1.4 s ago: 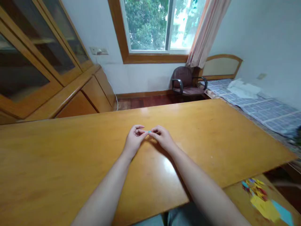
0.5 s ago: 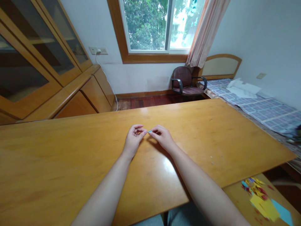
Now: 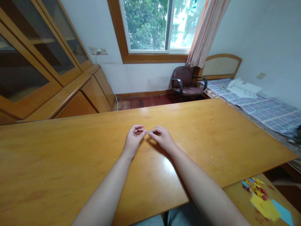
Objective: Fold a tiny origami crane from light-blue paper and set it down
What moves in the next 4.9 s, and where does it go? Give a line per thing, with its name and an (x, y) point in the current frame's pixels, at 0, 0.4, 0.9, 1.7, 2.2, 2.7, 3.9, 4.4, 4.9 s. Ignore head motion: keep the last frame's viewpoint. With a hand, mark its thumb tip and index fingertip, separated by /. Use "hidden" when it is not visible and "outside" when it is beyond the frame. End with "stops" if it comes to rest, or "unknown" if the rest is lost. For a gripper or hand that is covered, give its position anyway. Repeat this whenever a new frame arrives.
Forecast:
left hand: (147, 132)/(143, 128) (145, 132)/(141, 127) (147, 132)/(146, 134) (146, 131)/(145, 135) (146, 131)/(146, 131) (147, 132)/(146, 134) (147, 132)/(148, 134) (147, 132)/(147, 133) (146, 132)/(148, 131)

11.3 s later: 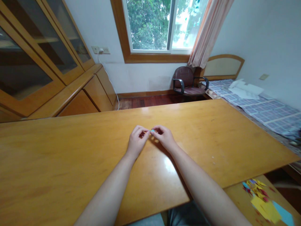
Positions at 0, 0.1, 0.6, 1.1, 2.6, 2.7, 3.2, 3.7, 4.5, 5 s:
left hand: (149, 132)/(149, 134) (149, 132)/(149, 134) (149, 132)/(149, 133) (148, 132)/(148, 135) (148, 130)/(147, 133) (148, 130)/(148, 133) (147, 130)/(146, 131) (147, 130)/(144, 128) (147, 130)/(148, 129) (148, 131)/(148, 129)

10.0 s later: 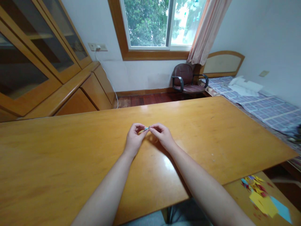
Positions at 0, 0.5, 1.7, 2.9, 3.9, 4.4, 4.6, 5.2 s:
left hand: (148, 130)/(143, 128) (149, 130)/(145, 127) (148, 130)/(147, 128) (148, 130)/(148, 131) (148, 131)/(148, 132) (150, 131)/(149, 129) stops

